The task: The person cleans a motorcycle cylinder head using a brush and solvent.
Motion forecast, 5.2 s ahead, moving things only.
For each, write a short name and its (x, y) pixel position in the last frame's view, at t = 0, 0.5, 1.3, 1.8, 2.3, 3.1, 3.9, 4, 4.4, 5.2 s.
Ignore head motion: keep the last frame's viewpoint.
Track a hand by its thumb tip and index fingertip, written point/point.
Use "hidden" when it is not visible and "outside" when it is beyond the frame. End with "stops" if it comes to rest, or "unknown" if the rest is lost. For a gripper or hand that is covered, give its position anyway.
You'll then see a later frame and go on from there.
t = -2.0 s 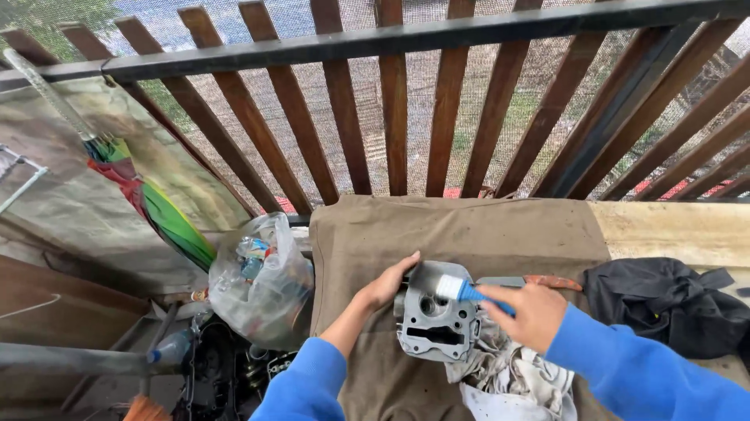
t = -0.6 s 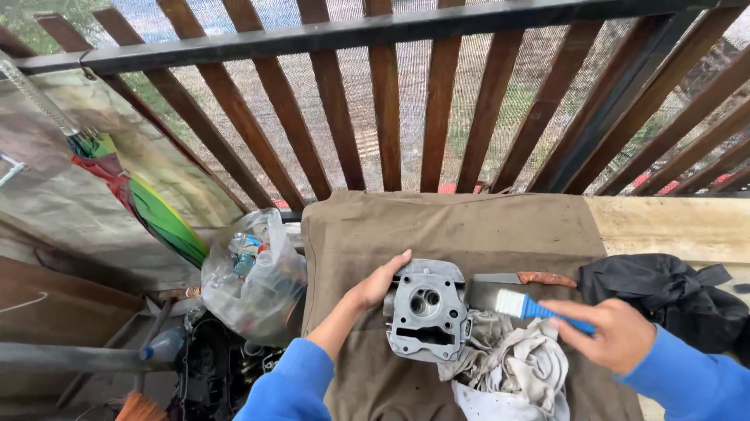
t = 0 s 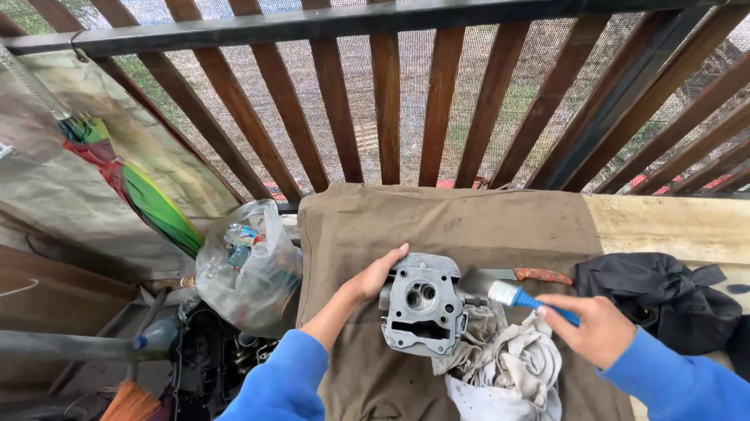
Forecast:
blue-handled paintbrush: (519, 297) (506, 318) (500, 328) (461, 323) (440, 311) (454, 273) (450, 291) (443, 330) (462, 269) (447, 330)
right hand: (540, 317)/(535, 303) (535, 326)/(527, 309) (528, 336)/(513, 314) (486, 326)/(474, 306) (463, 317)/(452, 301) (473, 314)/(460, 292) (474, 327)/(455, 304) (476, 332)/(455, 311) (475, 314)/(469, 298) (476, 325)/(472, 313)

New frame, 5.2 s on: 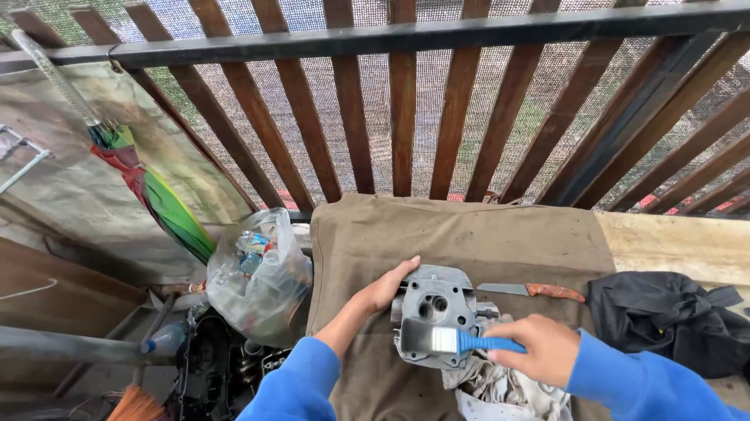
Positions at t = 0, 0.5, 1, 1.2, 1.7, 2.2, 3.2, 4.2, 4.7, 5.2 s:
blue-handled paintbrush: (462, 341) (461, 332) (469, 292) (458, 314) (474, 286) (488, 303) (513, 281) (521, 340) (516, 327) (476, 329)
right hand: (492, 337)/(487, 325) (488, 338)/(489, 332) (483, 334)/(483, 325) (482, 334)/(480, 325) (489, 334)/(485, 321) (515, 326)/(507, 317) (538, 324)/(529, 312) (547, 333)/(546, 334) (541, 339)/(545, 342) (503, 328)/(510, 331)

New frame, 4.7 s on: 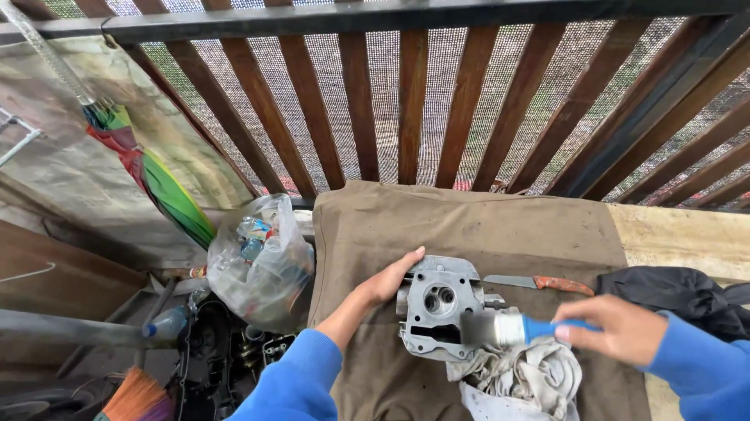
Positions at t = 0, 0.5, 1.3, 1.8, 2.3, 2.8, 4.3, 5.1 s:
blue-handled paintbrush: (526, 329) (484, 329) (469, 297) (466, 334) (474, 360) (496, 333) (519, 326) (491, 278)
right hand: (552, 341)/(556, 344) (513, 329)/(520, 332) (492, 320)/(501, 322) (493, 331)/(499, 334) (500, 345)/(505, 344) (524, 336)/(529, 339) (548, 336)/(547, 339) (506, 314)/(509, 315)

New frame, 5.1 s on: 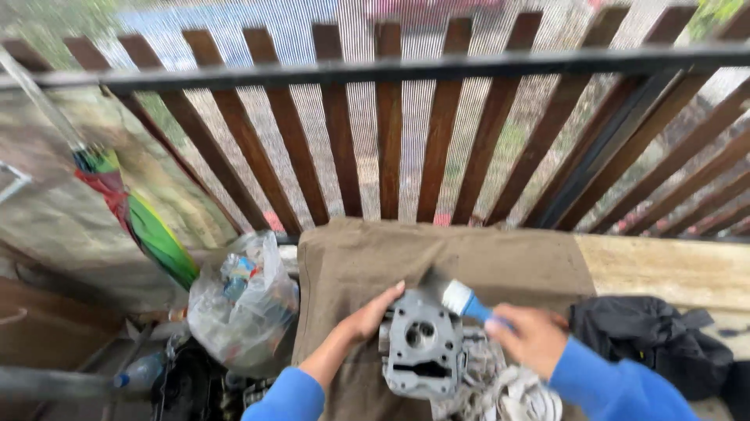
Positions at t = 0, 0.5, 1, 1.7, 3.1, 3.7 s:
blue-handled paintbrush: (470, 305) (452, 361) (447, 357) (442, 378) (456, 323) (463, 382)
right hand: (485, 341)/(488, 342) (482, 361)/(485, 360) (479, 353)/(482, 356) (476, 359)/(482, 362) (478, 351)/(487, 356) (488, 362)/(502, 370)

